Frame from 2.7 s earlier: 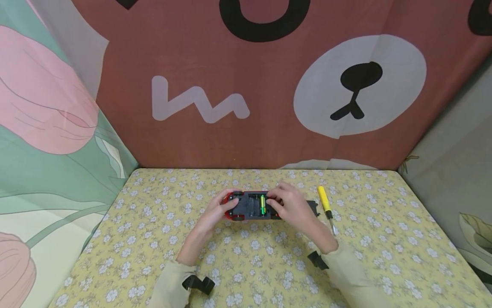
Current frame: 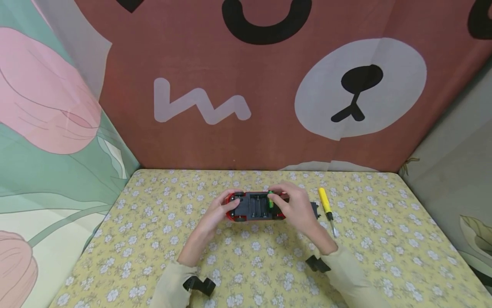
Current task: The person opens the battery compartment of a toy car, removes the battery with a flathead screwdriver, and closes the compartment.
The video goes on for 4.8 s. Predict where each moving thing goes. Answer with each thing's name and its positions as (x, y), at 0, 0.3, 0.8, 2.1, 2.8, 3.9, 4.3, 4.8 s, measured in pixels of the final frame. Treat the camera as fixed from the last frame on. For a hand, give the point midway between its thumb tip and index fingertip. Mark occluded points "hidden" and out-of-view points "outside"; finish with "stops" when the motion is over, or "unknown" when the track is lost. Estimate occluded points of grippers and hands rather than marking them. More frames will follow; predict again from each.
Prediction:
green and yellow battery: (271, 200) (276, 197) (282, 191) (296, 190) (298, 199) (298, 211) stops
right hand: (270, 194) (274, 190) (283, 184) (298, 180) (300, 189) (300, 204) (300, 205) (313, 197)

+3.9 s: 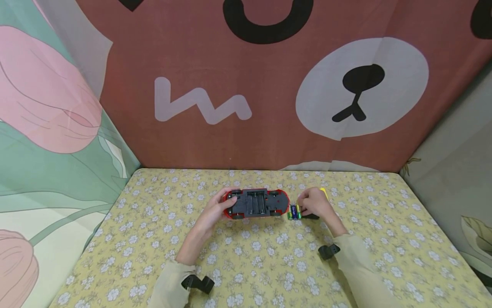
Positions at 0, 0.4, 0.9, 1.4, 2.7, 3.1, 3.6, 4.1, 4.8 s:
black battery cover: (311, 216) (311, 216) (311, 216) (311, 210) (313, 198) (316, 182) (310, 179) (294, 181) (277, 193)
right hand: (301, 204) (300, 205) (313, 197) (314, 202) (318, 198) (318, 176) (311, 171) (298, 175) (281, 183)

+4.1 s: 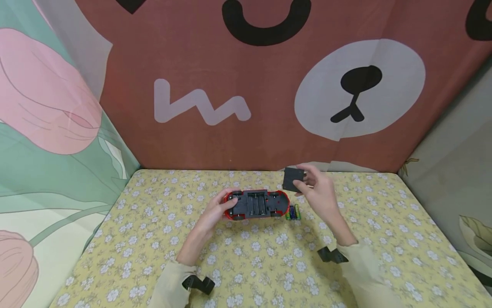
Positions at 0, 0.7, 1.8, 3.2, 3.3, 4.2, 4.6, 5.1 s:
black battery cover: (293, 180) (276, 192) (263, 203) (260, 205) (261, 205) (256, 199) stops
right hand: (297, 175) (280, 183) (267, 195) (265, 197) (265, 197) (273, 191) stops

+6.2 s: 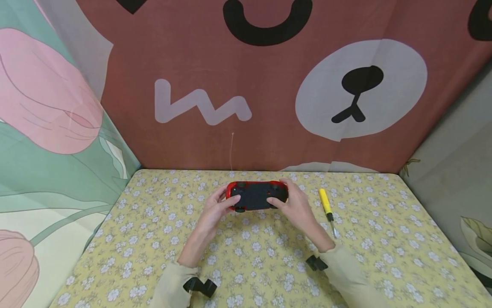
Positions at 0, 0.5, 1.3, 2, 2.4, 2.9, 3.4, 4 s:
red toy car: (258, 196) (259, 192) (257, 191) (260, 195) (260, 196) (260, 200) (257, 205) (257, 211)
left hand: (239, 190) (243, 190) (247, 188) (258, 195) (259, 197) (262, 204) (259, 208) (259, 214)
right hand: (276, 189) (279, 186) (275, 185) (277, 187) (275, 185) (269, 190) (266, 196) (264, 203)

